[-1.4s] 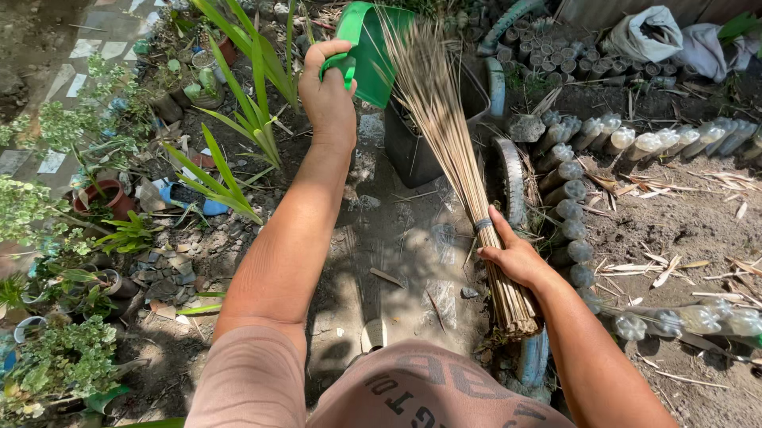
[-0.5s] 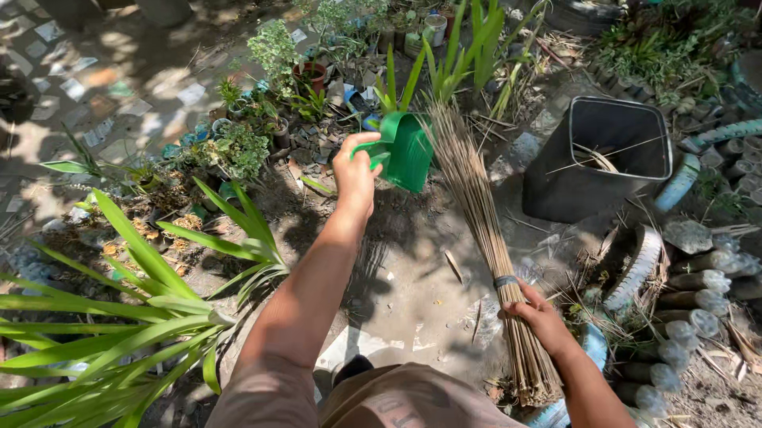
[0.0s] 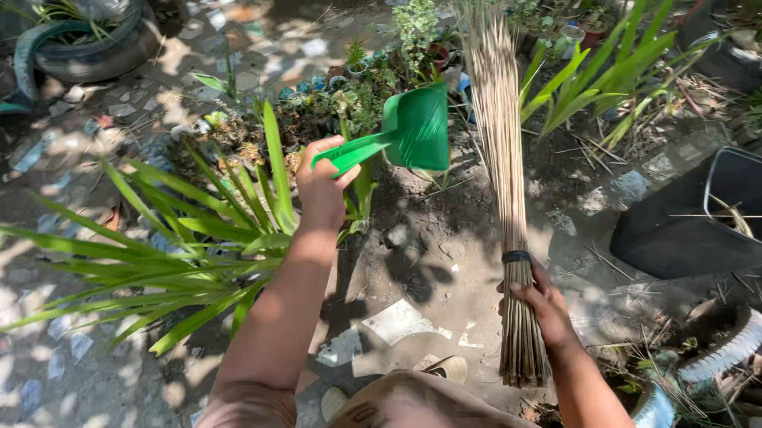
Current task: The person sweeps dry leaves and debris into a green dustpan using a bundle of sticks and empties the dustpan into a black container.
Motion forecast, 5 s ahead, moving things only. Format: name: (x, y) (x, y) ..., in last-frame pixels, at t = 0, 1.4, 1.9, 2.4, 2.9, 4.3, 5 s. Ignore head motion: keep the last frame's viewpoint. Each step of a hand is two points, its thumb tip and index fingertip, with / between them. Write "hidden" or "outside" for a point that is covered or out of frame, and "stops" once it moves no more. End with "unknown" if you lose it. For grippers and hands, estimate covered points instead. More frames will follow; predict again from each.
green dustpan: (411, 133) outside outside outside outside outside outside
stick bundle broom: (508, 190) (63, 192) outside (20, 274) outside outside outside
left hand: (334, 166)/(336, 143) outside outside outside outside outside outside
right hand: (517, 289)/(520, 258) (142, 223)/(126, 207) (24, 297)/(29, 299) (31, 281)/(43, 285) (1, 224)/(3, 240) outside outside

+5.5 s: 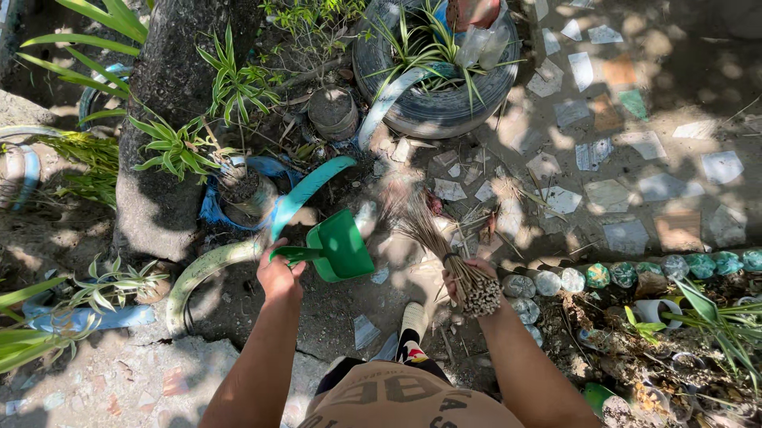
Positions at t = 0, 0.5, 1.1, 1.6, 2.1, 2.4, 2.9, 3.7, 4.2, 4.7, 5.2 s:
green dustpan: (336, 247) (389, 199) (419, 165) (416, 172) (417, 166) (416, 162) (413, 161) (447, 160) (462, 162) (452, 160) (373, 178)
stick bundle broom: (449, 256) (492, 304) (426, 387) (415, 293) (429, 269) (447, 287) (456, 279) (592, 268) (549, 240) (563, 270) (487, 269)
dry leaves and twigs: (458, 218) (458, 218) (458, 218) (459, 237) (453, 236) (449, 229) (449, 225) (465, 214) (473, 207) (445, 202) (382, 210)
left hand: (283, 257)/(284, 240) (349, 182)/(354, 175) (384, 145)/(393, 136) (384, 158)/(393, 150) (386, 155)/(398, 148) (389, 148)/(402, 143) (370, 137)/(381, 125) (399, 145)/(403, 133) (427, 156)/(429, 147) (406, 144)/(412, 131) (346, 171)/(350, 162)
right hand: (468, 258)/(450, 261) (524, 338)/(503, 328) (430, 392)/(417, 377) (408, 315)/(400, 312) (416, 276)/(405, 282) (436, 316)/(429, 313) (449, 301)/(451, 299) (599, 292)/(590, 286) (547, 257)/(541, 263) (568, 303)/(566, 294) (480, 275)/(478, 283)

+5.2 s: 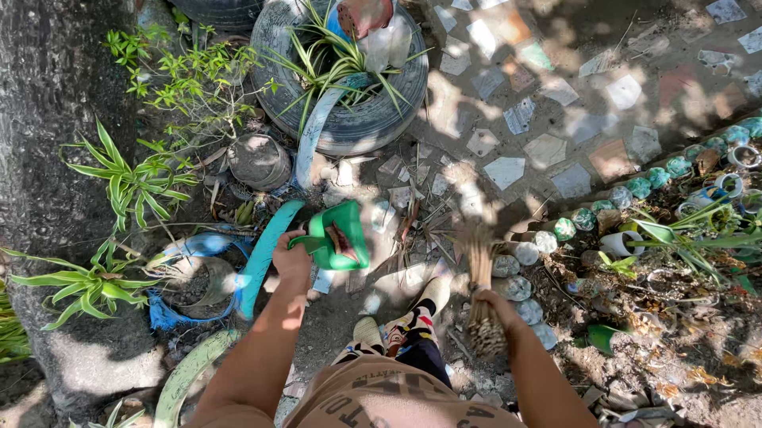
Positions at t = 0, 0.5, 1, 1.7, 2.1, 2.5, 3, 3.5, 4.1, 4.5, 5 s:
green dustpan: (335, 238) (333, 254) (330, 256) (340, 253) (342, 249) (342, 246) (343, 243) (340, 247) (327, 288) (327, 340) (325, 351)
stick bundle broom: (481, 288) (488, 340) (461, 355) (466, 335) (493, 270) (521, 238) (480, 242) (467, 192) (486, 239) (445, 294) (491, 328)
dry leaves and twigs: (344, 241) (345, 258) (356, 263) (352, 255) (353, 246) (358, 244) (360, 235) (351, 239) (341, 281) (337, 328) (338, 345)
left hand: (304, 242)/(304, 231) (324, 250)/(324, 236) (337, 258)/(336, 247) (324, 251)/(325, 240) (328, 251)/(323, 247) (336, 241)/(331, 243) (342, 249)/(338, 238) (337, 258)/(332, 247) (294, 313)/(285, 298) (310, 360)/(299, 344) (315, 361)/(308, 348)
right hand: (478, 298)/(476, 302) (506, 359)/(491, 368) (491, 372)/(465, 361) (483, 360)/(477, 347) (493, 276)/(486, 286) (556, 253)/(540, 243) (486, 255)/(477, 244) (464, 198)/(466, 206) (517, 249)/(505, 234) (457, 311)/(460, 311) (500, 337)/(499, 336)

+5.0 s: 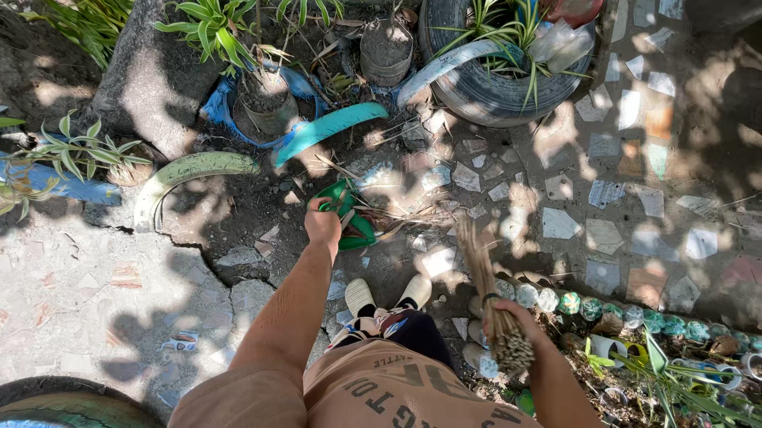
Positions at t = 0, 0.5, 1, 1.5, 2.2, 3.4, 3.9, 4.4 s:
green dustpan: (342, 214) (341, 213) (331, 221) (332, 202) (338, 194) (332, 220) (315, 281) (320, 270)
stick bundle broom: (489, 295) (478, 280) (445, 280) (473, 209) (468, 156) (511, 215) (455, 288) (421, 284)
dry leaves and twigs: (355, 219) (350, 218) (340, 220) (338, 198) (343, 189) (338, 213) (323, 272) (327, 264)
left hand: (329, 215)/(331, 202) (329, 210)/(326, 198) (303, 216)/(300, 197) (294, 223)/(285, 213) (308, 216)/(302, 206) (287, 264)/(277, 250) (299, 307)/(287, 291) (298, 288)/(286, 275)
right hand: (495, 303)/(488, 307) (500, 303)/(491, 293) (473, 307)/(466, 286) (468, 219)/(468, 225) (466, 169)/(467, 162) (546, 226)/(529, 221) (482, 304)/(471, 281) (444, 308)/(437, 278)

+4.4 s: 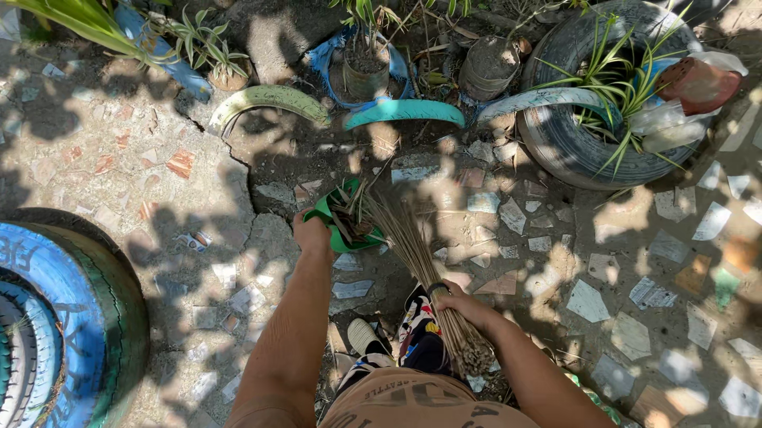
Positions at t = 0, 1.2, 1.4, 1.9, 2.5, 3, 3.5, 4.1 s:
green dustpan: (344, 219) (406, 162) (406, 161) (374, 174) (324, 205) (318, 207) (317, 211) (324, 226)
stick bundle broom: (429, 276) (561, 196) (510, 194) (548, 221) (456, 192) (476, 228) (443, 247) (424, 210)
dry leaves and twigs: (352, 216) (414, 157) (414, 158) (387, 171) (329, 202) (324, 204) (327, 214) (337, 220)
left hand: (318, 224)/(312, 208) (354, 179)/(352, 164) (359, 175)/(357, 162) (296, 201)/(297, 187) (300, 218)/(295, 204) (305, 220)/(295, 204) (303, 228)/(291, 214) (312, 255)/(295, 245)
right hand: (441, 306)/(447, 280) (568, 208)/(556, 219) (513, 208)/(511, 216) (558, 233)/(546, 247) (467, 213)/(466, 203) (504, 239)/(498, 233) (473, 255)/(463, 241) (447, 228)/(437, 211)

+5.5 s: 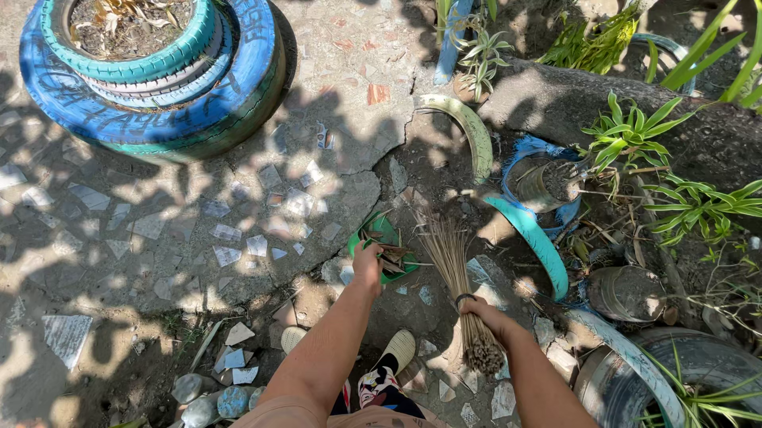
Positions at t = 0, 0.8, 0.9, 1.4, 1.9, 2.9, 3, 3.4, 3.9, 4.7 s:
green dustpan: (379, 247) (363, 252) (352, 248) (236, 225) (26, 273) outside outside outside outside outside
stick bundle broom: (462, 291) (430, 316) (420, 314) (332, 278) (157, 270) outside outside outside outside outside
left hand: (380, 248)/(363, 238) (357, 256)/(352, 244) (343, 256)/(341, 250) (208, 273)/(208, 260) (48, 326)/(34, 319) outside outside outside outside outside
right hand: (465, 310)/(466, 304) (448, 348)/(450, 328) (447, 359)/(445, 336) (357, 309)/(357, 274) (188, 290)/(189, 254) outside outside outside outside outside

